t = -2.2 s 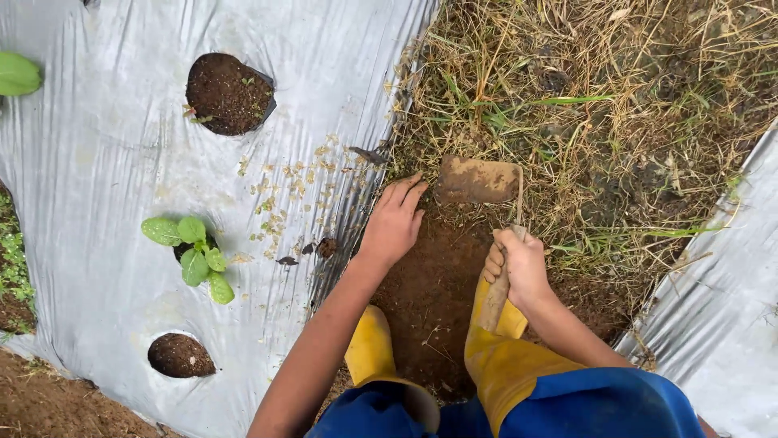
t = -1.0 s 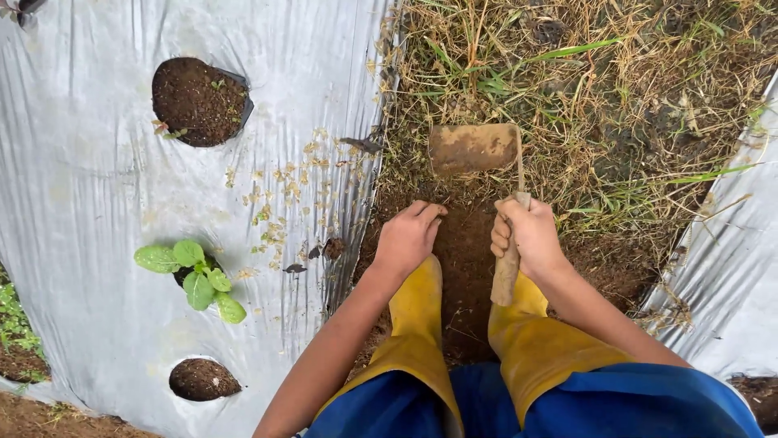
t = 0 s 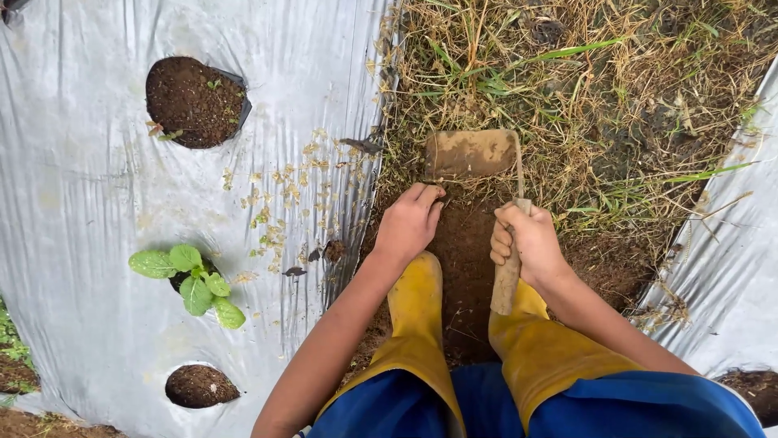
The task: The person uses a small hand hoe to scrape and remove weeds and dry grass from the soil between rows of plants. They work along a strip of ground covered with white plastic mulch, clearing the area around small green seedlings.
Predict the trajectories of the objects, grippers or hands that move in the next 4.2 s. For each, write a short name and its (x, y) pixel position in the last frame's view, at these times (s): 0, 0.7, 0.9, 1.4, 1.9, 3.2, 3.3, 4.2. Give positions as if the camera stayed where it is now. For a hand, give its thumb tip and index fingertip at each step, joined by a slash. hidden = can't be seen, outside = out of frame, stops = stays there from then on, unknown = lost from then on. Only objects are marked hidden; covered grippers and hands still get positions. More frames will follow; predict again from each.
small hand hoe with wooden handle: (475, 153) (521, 107) (467, 162) (473, 164) (475, 164) (540, 115) (474, 165) (478, 110)
left hand: (438, 205)/(441, 196) (438, 207)/(438, 189) (443, 204)/(445, 189) (446, 208)/(453, 199) (453, 211)/(466, 202) (456, 210)/(462, 208) (461, 207)/(470, 203) (435, 220)/(438, 220)
right hand: (496, 213)/(503, 226) (525, 181)/(531, 197) (486, 223)/(492, 236) (490, 224)/(495, 237) (492, 227)/(495, 238) (520, 198)/(526, 212) (488, 230)/(496, 243) (482, 189)/(482, 200)

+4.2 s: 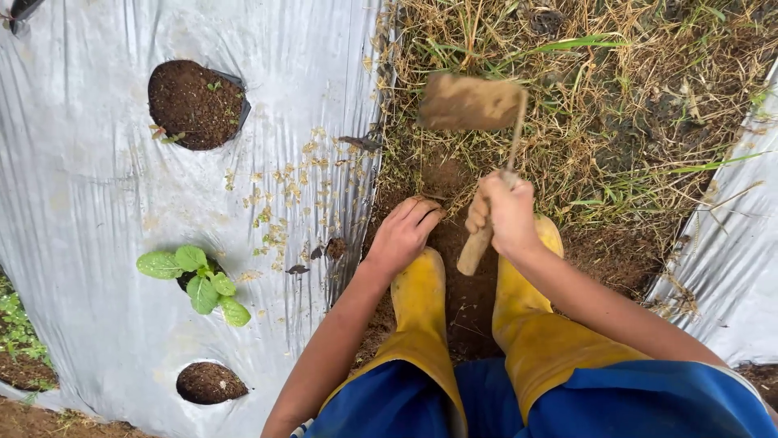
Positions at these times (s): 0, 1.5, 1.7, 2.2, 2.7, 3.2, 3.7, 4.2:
small hand hoe with wooden handle: (475, 103) (423, 147) (459, 91) (437, 98) (421, 122) (398, 177) (409, 167) (410, 162)
left hand: (434, 216)/(438, 216) (426, 212)/(425, 216) (434, 217)/(433, 220) (429, 219)/(435, 224) (425, 211)/(426, 216) (446, 229)/(447, 232) (436, 230)/(442, 230) (434, 234)/(438, 233)
right hand: (481, 184)/(481, 195) (466, 204)/(475, 216) (484, 171)/(495, 183) (468, 177)/(478, 188) (465, 183)/(475, 198) (460, 211)/(476, 228) (466, 208)/(479, 223) (471, 204)/(481, 224)

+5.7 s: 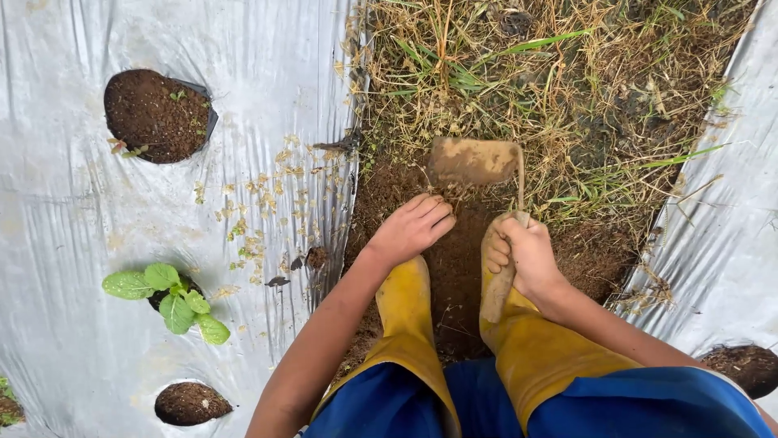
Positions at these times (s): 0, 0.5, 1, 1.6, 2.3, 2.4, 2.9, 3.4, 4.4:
small hand hoe with wooden handle: (478, 162) (525, 124) (516, 125) (482, 158) (453, 181) (469, 155) (475, 100) (441, 109) (395, 165)
left hand: (448, 219)/(447, 220) (447, 220)/(449, 217) (449, 211)/(451, 211) (439, 208)/(440, 206) (434, 210)/(432, 205) (424, 209)/(426, 204) (410, 234)/(421, 218) (439, 247)/(447, 247) (453, 261)/(457, 259)
right hand: (495, 223)/(502, 235) (514, 202)/(523, 215) (509, 199)/(519, 211) (491, 224)/(500, 238) (474, 238)/(484, 249) (483, 218)/(492, 230) (478, 181)/(488, 192) (465, 193)/(476, 200) (455, 203)/(470, 220)

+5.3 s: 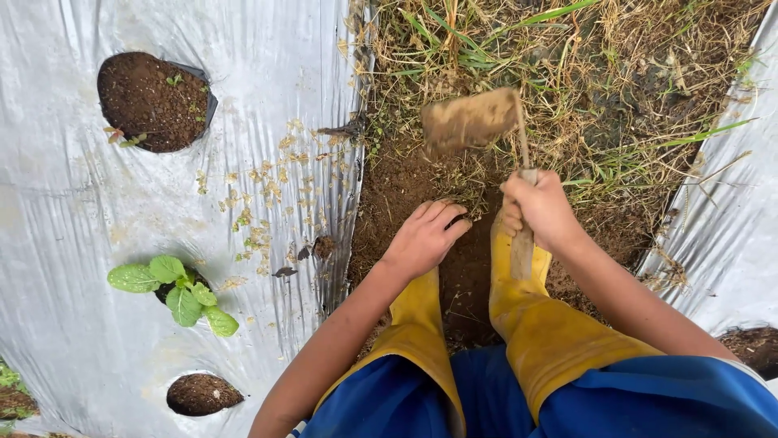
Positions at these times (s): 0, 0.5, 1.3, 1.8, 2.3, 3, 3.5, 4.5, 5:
small hand hoe with wooden handle: (474, 118) (494, 146) (562, 178) (621, 188) (618, 194) (682, 189) (641, 186) (515, 170) (571, 144)
left hand: (459, 229)/(466, 224) (464, 213)/(474, 213) (503, 221)/(514, 220) (520, 221)/(525, 206) (531, 217)/(529, 218) (530, 217)/(529, 220) (520, 225)/(522, 228) (501, 227)/(505, 229) (493, 229)/(496, 229)
right hand: (506, 188)/(510, 200) (514, 214)/(519, 223) (556, 242)/(559, 257) (594, 254)/(598, 271) (591, 255)/(595, 272) (614, 246)/(618, 263) (592, 252)/(596, 267) (518, 232)/(523, 244) (553, 222)/(555, 234)

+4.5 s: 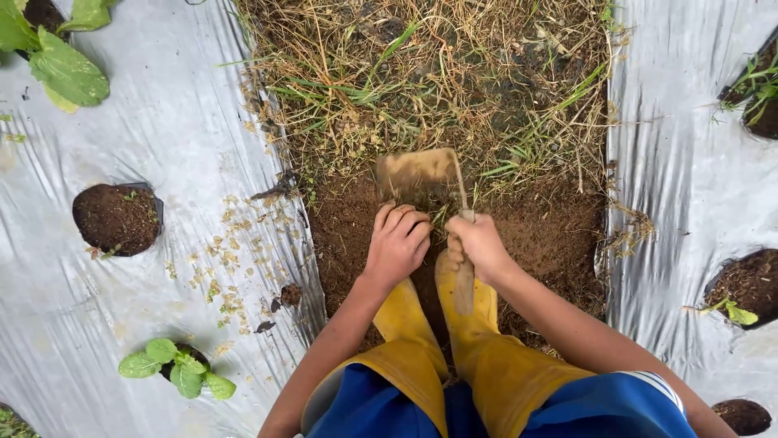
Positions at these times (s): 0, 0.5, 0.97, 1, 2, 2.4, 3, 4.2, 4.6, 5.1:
small hand hoe with wooden handle: (421, 172) (453, 133) (454, 122) (438, 147) (419, 173) (427, 178) (485, 90) (592, 137) (544, 169) (536, 173)
left hand: (426, 226)/(429, 227) (425, 230)/(427, 229) (438, 266)/(424, 255) (438, 265)/(424, 253) (426, 255)/(417, 250) (426, 251)/(415, 248) (431, 234)/(441, 227) (453, 228)/(464, 231) (461, 247)/(471, 235) (478, 221)/(489, 213)
right hand: (447, 226)/(451, 235) (469, 206)/(470, 217) (468, 205)/(474, 219) (465, 213)/(470, 227) (465, 226)/(474, 236) (462, 229)/(469, 237) (503, 171)/(514, 185) (576, 209)/(579, 224) (537, 232)/(542, 247) (530, 237)/(536, 252)

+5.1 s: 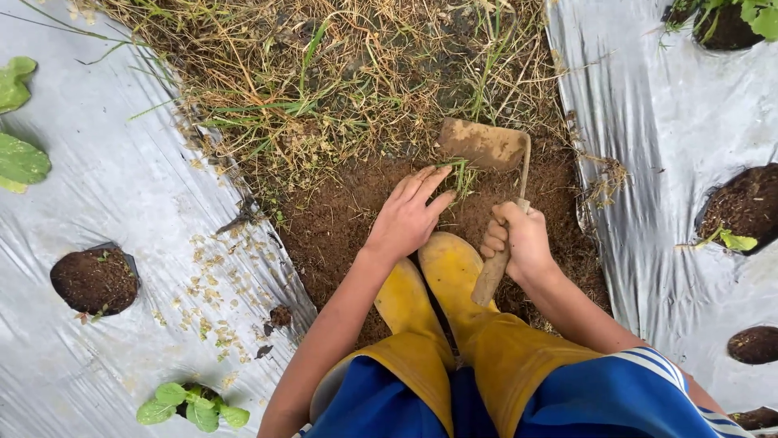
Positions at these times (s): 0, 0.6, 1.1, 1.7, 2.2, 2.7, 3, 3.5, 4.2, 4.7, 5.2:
small hand hoe with wooden handle: (485, 145) (478, 141) (498, 132) (469, 97) (410, 122) (429, 150) (421, 164) (364, 194) (550, 83) (595, 101) (652, 33)
left hand: (441, 205)/(450, 195) (435, 213)/(438, 204) (430, 215)/(432, 210) (389, 261)/(368, 259) (407, 220)/(397, 207) (418, 248)/(407, 232) (423, 244)/(423, 219) (421, 241)/(420, 229) (447, 230)/(451, 214) (479, 137)/(472, 107) (493, 154)/(499, 151)
right hand: (494, 211)/(502, 226) (491, 208)/(496, 223) (506, 203)/(513, 219) (479, 172)/(490, 188) (449, 188)/(460, 194) (487, 201)/(496, 212) (469, 218)/(475, 227) (416, 225)/(426, 235) (560, 161)/(567, 174) (588, 180)/(594, 198) (622, 130)/(625, 149)

